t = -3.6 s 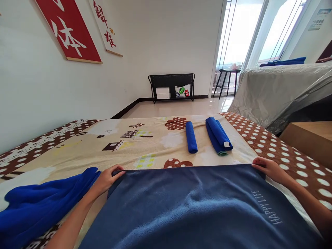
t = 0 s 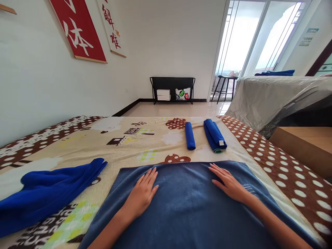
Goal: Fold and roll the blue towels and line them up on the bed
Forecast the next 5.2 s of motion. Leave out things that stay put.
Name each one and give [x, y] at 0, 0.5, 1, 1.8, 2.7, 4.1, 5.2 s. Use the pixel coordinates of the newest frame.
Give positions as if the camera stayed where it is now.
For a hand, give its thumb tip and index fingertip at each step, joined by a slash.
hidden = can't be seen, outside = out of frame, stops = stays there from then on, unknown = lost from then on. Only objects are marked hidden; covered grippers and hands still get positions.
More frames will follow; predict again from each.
gray-blue towel with HAPPY LIFE lettering: [187, 205] [187, 205] [187, 205] [185, 197] [187, 195] [188, 197] [185, 193]
left hand: [159, 189]/[161, 175] [170, 174]/[173, 163] [125, 175]/[128, 167] [124, 166]/[125, 167] [167, 161]/[166, 162] [167, 174]/[170, 163] [214, 160]/[210, 159]
right hand: [214, 184]/[209, 170] [199, 175]/[194, 164] [242, 168]/[237, 161] [243, 159]/[243, 160] [203, 160]/[205, 162] [221, 159]/[224, 162] [239, 158]/[242, 162]

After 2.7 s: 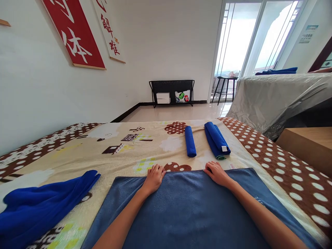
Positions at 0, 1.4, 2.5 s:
left hand: [165, 171]/[165, 172] [165, 188]/[169, 174] [217, 169]/[212, 167]
right hand: [204, 169]/[207, 171] [224, 168]/[228, 170] [245, 166]/[248, 170]

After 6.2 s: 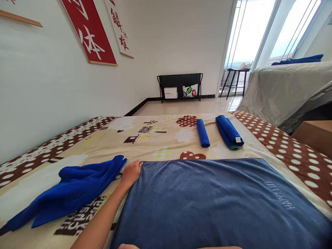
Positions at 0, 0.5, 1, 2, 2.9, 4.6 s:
gray-blue towel with HAPPY LIFE lettering: [207, 203] [210, 199] [208, 200] [207, 196] [204, 196] [261, 197]
left hand: [144, 165]/[141, 165] [148, 161]/[149, 158] [164, 169]/[165, 160] [204, 170]/[204, 160] [195, 169]/[195, 160] [180, 109]/[174, 115]

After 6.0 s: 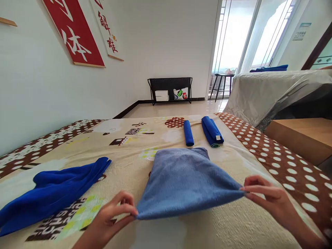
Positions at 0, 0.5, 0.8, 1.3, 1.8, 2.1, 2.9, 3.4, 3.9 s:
gray-blue towel with HAPPY LIFE lettering: [184, 183] [187, 194] [187, 196] [187, 199] [186, 187] stops
right hand: [247, 196]/[241, 189] [251, 237]/[245, 226] unknown

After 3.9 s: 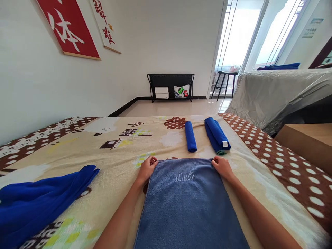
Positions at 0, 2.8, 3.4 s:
gray-blue towel with HAPPY LIFE lettering: [188, 204] [190, 218] [190, 218]
left hand: [157, 161]/[156, 161] outside/[164, 224] [169, 172]/[165, 162]
right hand: [211, 159]/[213, 162] [223, 245]/[221, 215] [207, 171]/[204, 161]

